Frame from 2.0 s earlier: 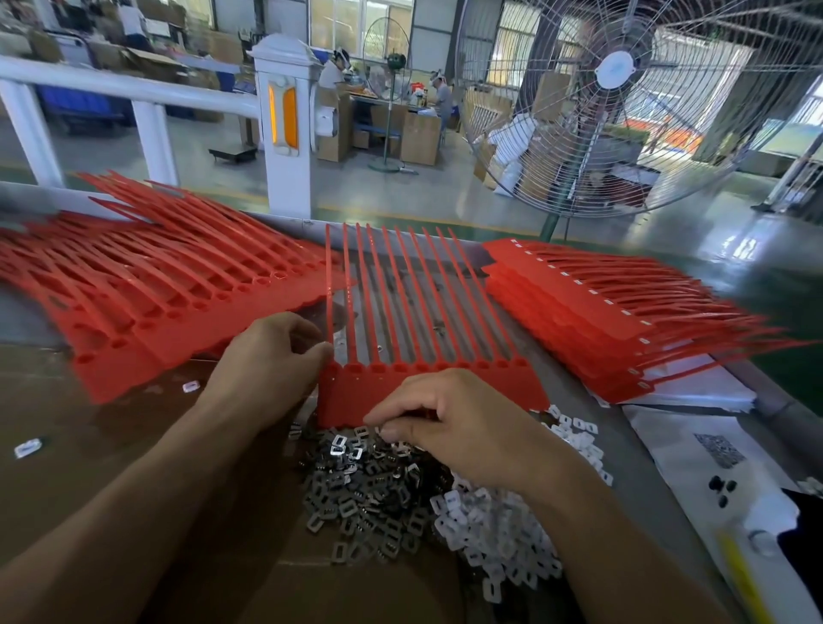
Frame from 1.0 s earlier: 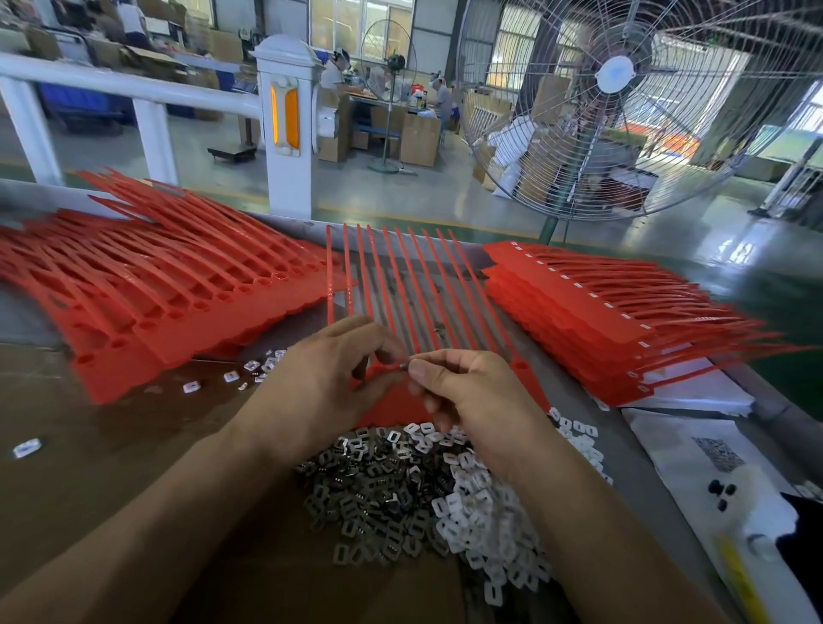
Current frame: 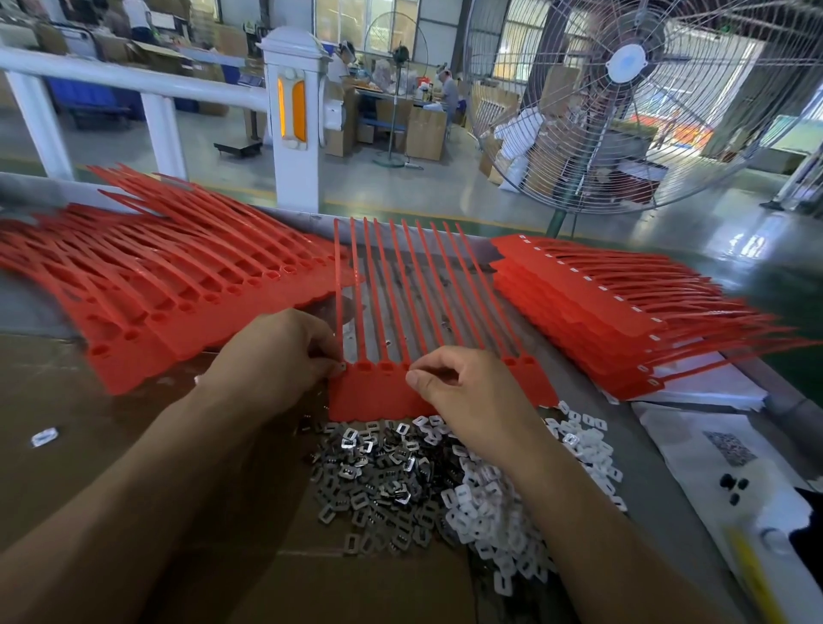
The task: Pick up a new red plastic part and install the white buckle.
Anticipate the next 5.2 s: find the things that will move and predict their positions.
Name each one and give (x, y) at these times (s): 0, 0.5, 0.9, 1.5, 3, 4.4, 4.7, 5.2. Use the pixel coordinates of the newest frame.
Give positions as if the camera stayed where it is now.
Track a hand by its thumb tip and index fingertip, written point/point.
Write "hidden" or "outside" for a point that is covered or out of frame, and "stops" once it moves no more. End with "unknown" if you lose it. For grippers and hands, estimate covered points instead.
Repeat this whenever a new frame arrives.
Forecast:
small metal clip: hidden hidden (382, 439) (388, 418) (405, 353) (416, 365) (366, 351) (368, 367)
left hand: (337, 367)/(344, 366) (334, 343)/(338, 350) (349, 333)/(353, 337) (368, 336)/(367, 345) (400, 351)/(399, 354) (411, 370)/(423, 360) (368, 349)/(369, 344) (368, 358)/(367, 352)
right hand: (410, 372)/(406, 369) (400, 387)/(395, 381) (379, 436)/(383, 430) (384, 403)/(387, 409) (409, 358)/(403, 358) (414, 370)/(412, 366) (437, 352)/(431, 352) (429, 359)/(422, 362)

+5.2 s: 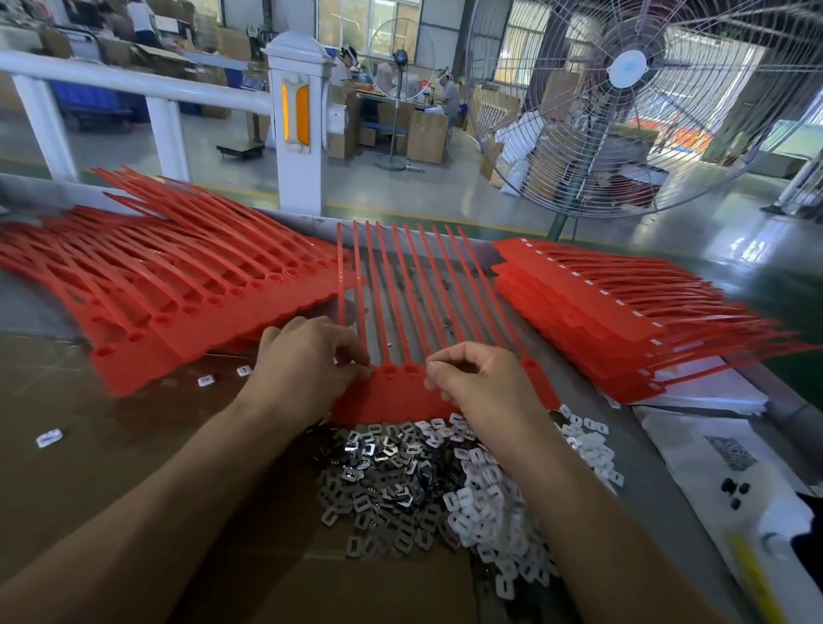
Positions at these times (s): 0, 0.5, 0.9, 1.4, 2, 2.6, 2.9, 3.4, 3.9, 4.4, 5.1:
small metal clip: hidden hidden hidden hidden (418, 362) (392, 357) (390, 364) (390, 369) hidden hidden hidden
left hand: (369, 360)/(369, 355) (362, 365)/(368, 356) (374, 362)/(367, 366) (367, 351)/(365, 355) (415, 372)/(419, 355) (394, 358)/(394, 350) (392, 360)/(390, 353) (392, 364)/(391, 357) (349, 347)/(382, 346) (354, 341)/(381, 337) (418, 373)/(417, 360)
right hand: (431, 362)/(424, 364) (427, 363)/(422, 368) (427, 361)/(423, 368) (426, 368)/(423, 364) (415, 368)/(416, 357) (435, 347)/(432, 340) (439, 348)/(429, 348) (435, 349)/(426, 351) (363, 454)/(366, 428) (379, 408)/(378, 414) (422, 351)/(412, 365)

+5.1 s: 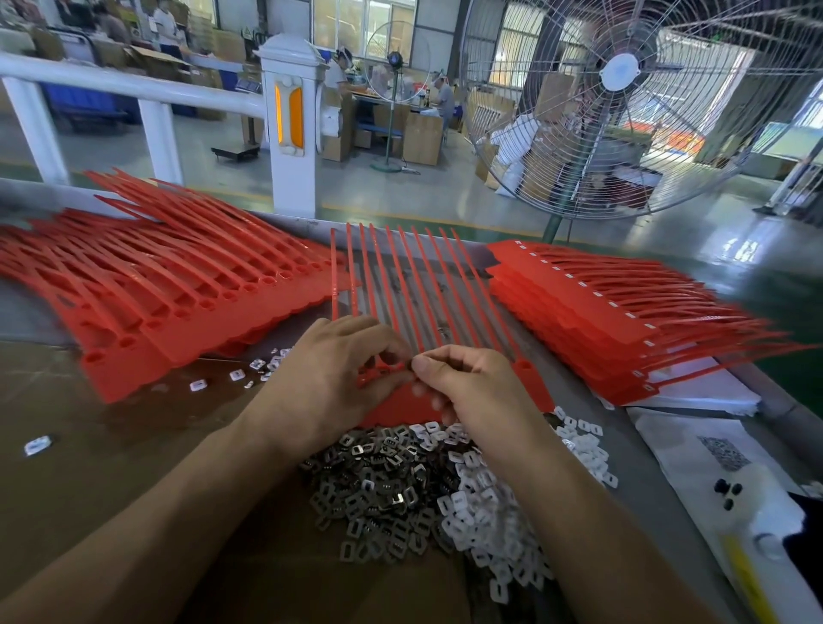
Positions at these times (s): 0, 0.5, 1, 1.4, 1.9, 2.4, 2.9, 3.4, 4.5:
small metal clip: (410, 367) (409, 347) (405, 347) (414, 368) (404, 372) hidden hidden hidden hidden
small metal clip: hidden hidden hidden hidden hidden hidden hidden (369, 444) (435, 367)
left hand: (413, 376)/(412, 363) (404, 346)/(407, 362) (400, 342)/(401, 368) (373, 366)/(368, 347) (378, 384)/(367, 353) (376, 384)/(363, 353) (372, 379)/(358, 351) (374, 379)/(358, 360) (378, 379)/(361, 360)
right hand: (416, 354)/(406, 368) (405, 357)/(406, 343) (406, 358)/(403, 351) (414, 365)/(413, 358) (404, 367)/(401, 360) (416, 375)/(403, 367) (354, 446)/(362, 432) (372, 436)/(369, 438) (441, 372)/(432, 360)

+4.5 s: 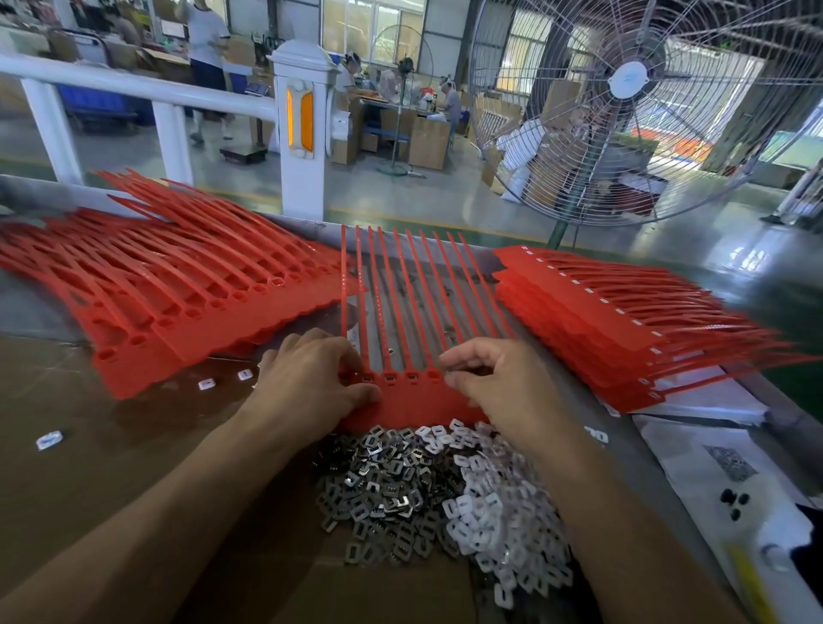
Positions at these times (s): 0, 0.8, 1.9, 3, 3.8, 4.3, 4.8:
small metal clip: hidden hidden hidden (382, 442) (418, 389) (462, 369) (454, 373)
right hand: (446, 375)/(438, 364) (434, 373)/(425, 361) (445, 370)/(431, 364) (374, 422)/(371, 424) (420, 393)/(410, 388) (462, 371)/(456, 358) (456, 360)/(451, 365)

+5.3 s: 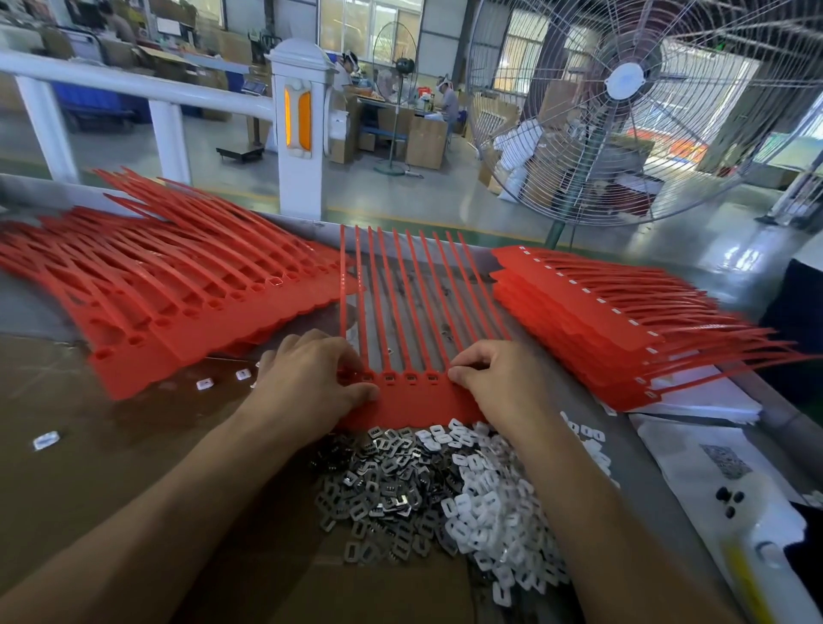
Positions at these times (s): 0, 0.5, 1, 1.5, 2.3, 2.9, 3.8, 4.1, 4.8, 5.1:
small metal clip: hidden hidden hidden (389, 437) (411, 394) (408, 406) (476, 371) (479, 370) hidden hidden
right hand: (449, 365)/(449, 366) (473, 364)/(451, 361) (404, 403)/(400, 402) (390, 433)/(389, 436) (412, 401)/(400, 387) (409, 408)/(406, 402) (476, 371)/(476, 365) (481, 370)/(477, 365) (489, 361)/(472, 360) (471, 363)/(464, 364)

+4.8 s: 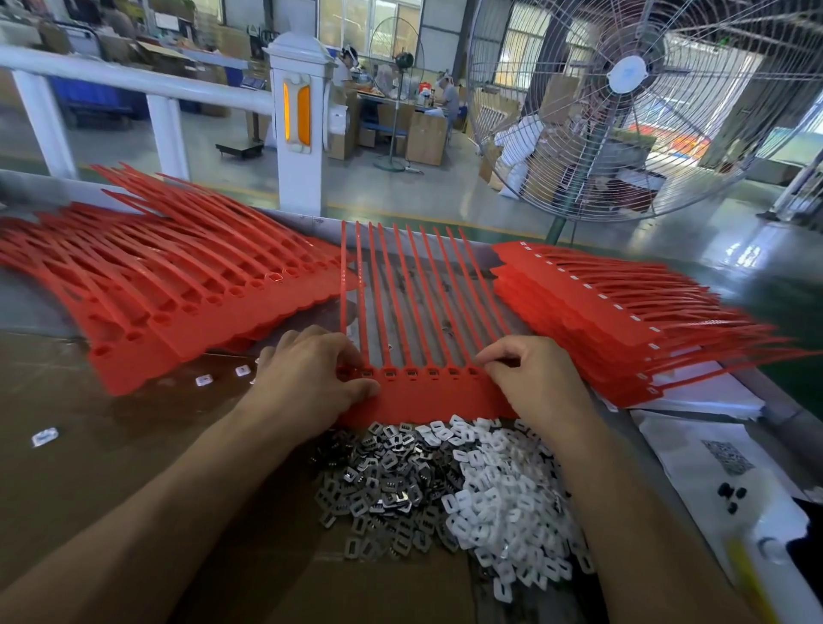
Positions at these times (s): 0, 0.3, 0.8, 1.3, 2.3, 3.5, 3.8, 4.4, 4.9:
small metal clip: hidden hidden (389, 442) (410, 404) (507, 361) (496, 368) (496, 370) hidden hidden
right hand: (489, 358)/(472, 356) (471, 360)/(464, 360) (385, 438)/(390, 432) (410, 396)/(415, 404) (514, 347)/(508, 362) (500, 353)/(496, 368) (506, 357)/(493, 367) (429, 395)/(426, 396) (385, 437)/(388, 435)

